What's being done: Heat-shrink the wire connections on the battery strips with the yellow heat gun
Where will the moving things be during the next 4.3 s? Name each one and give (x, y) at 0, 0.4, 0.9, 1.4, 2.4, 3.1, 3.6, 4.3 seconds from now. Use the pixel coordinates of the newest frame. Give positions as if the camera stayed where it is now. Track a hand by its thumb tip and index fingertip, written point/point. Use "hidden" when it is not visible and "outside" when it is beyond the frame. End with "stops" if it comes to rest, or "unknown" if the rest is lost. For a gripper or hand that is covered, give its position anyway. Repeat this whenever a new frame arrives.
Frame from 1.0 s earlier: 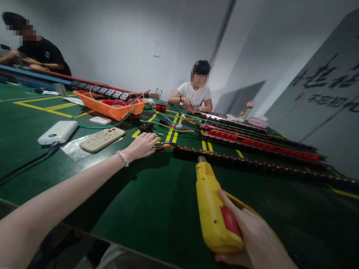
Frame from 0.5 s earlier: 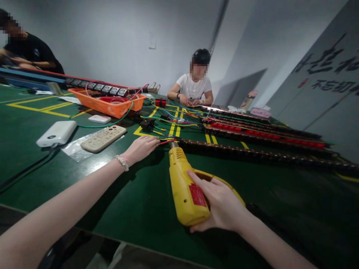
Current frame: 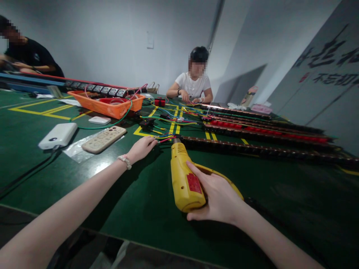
yellow heat gun: (186, 179) (180, 179) (178, 172) (170, 175) (184, 171) (175, 171) (167, 175) (183, 171)
right hand: (190, 218)/(190, 161) (186, 214)/(181, 155) (180, 204)/(180, 152) (174, 209)/(171, 154) (189, 203)/(186, 152) (180, 203)/(177, 152) (172, 212)/(168, 153) (186, 202)/(184, 152)

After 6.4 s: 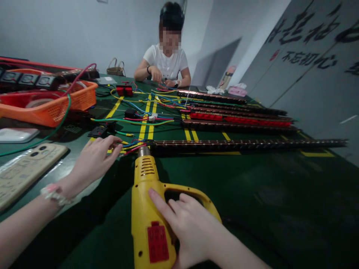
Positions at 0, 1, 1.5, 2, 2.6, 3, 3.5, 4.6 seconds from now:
yellow heat gun: (151, 217) (146, 233) (145, 233) (144, 233) (124, 266) outside (145, 249) (119, 264)
long black battery strip with colored wires: (241, 146) (254, 157) (259, 165) (269, 173) (257, 176) (256, 175) (253, 180) (263, 178)
left hand: (122, 148)/(121, 144) (212, 163)/(203, 154) (212, 168)/(203, 158) (126, 160)/(129, 153) (110, 168)/(113, 171) (110, 164)/(117, 160) (108, 166)/(102, 176) (109, 166)/(111, 171)
right hand: outside/(151, 191) outside/(142, 214) (156, 260)/(140, 215) outside/(141, 213) outside/(125, 220) outside/(112, 225) outside/(144, 210) outside/(117, 222)

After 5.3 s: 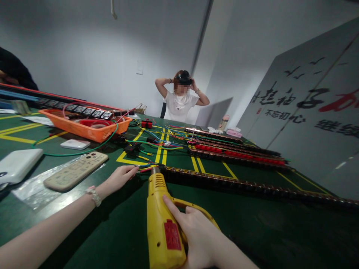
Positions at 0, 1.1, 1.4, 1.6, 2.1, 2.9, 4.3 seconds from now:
yellow heat gun: (164, 223) (145, 229) (156, 224) (164, 222) (166, 222) (153, 224) (160, 221)
long black battery strip with colored wires: (250, 188) (246, 188) (245, 186) (244, 187) (243, 187) (244, 186) (239, 186)
left hand: (139, 168)/(133, 177) (139, 168)/(140, 172) (139, 168)/(135, 176) (139, 168)/(133, 177) (138, 168)/(133, 176) stops
right hand: outside/(164, 195) outside/(146, 201) outside/(157, 196) outside/(166, 195) outside/(166, 195) outside/(154, 195) outside/(161, 195)

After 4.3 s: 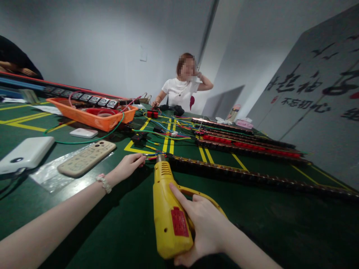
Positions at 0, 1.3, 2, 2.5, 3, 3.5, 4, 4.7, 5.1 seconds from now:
yellow heat gun: (171, 209) (155, 212) (178, 209) (168, 209) (154, 212) (176, 208) (167, 209) (158, 212) (166, 209)
long black battery strip with colored wires: (255, 178) (254, 178) (253, 178) (254, 179) (259, 180) (261, 180) (265, 180) (252, 179) (250, 178)
right hand: (181, 268)/(171, 184) outside/(156, 185) (186, 265)/(180, 183) (179, 268)/(172, 182) outside/(156, 185) (180, 253)/(180, 184) outside/(171, 183) outside/(161, 185) outside/(169, 183)

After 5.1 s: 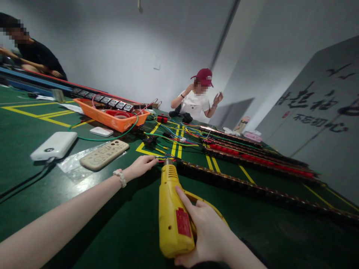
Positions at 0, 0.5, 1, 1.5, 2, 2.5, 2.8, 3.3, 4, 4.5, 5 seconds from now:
yellow heat gun: (175, 211) (182, 210) (162, 210) (174, 209) (185, 210) (170, 210) (166, 211) (174, 210) (185, 209) (163, 209) (175, 207)
long black battery strip with colored wires: (258, 190) (255, 191) (255, 191) (251, 190) (252, 189) (253, 189) (253, 189) (251, 188) (254, 189) stops
right hand: outside/(178, 186) (186, 266)/(187, 188) (167, 267)/(166, 184) (182, 265)/(177, 186) (191, 264)/(189, 187) (176, 266)/(173, 186) outside/(170, 186) (182, 267)/(176, 186) (191, 264)/(187, 187) (171, 265)/(167, 184) (181, 264)/(178, 185)

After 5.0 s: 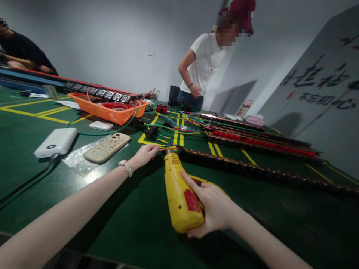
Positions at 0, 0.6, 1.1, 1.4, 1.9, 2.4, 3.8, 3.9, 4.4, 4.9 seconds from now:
yellow heat gun: (182, 192) (185, 194) (187, 195) (185, 194) (173, 196) (178, 195) (175, 195) (172, 196) (178, 195) (189, 193)
long black battery strip with colored wires: (261, 173) (288, 180) (294, 182) (291, 181) (275, 178) (272, 176) stops
right hand: (190, 240)/(182, 172) (191, 239)/(187, 172) (192, 241)/(188, 173) (191, 242)/(186, 174) (179, 242)/(176, 173) (186, 242)/(178, 173) (183, 243)/(177, 173) (181, 245)/(174, 173) (189, 243)/(180, 172) (199, 238)/(192, 172)

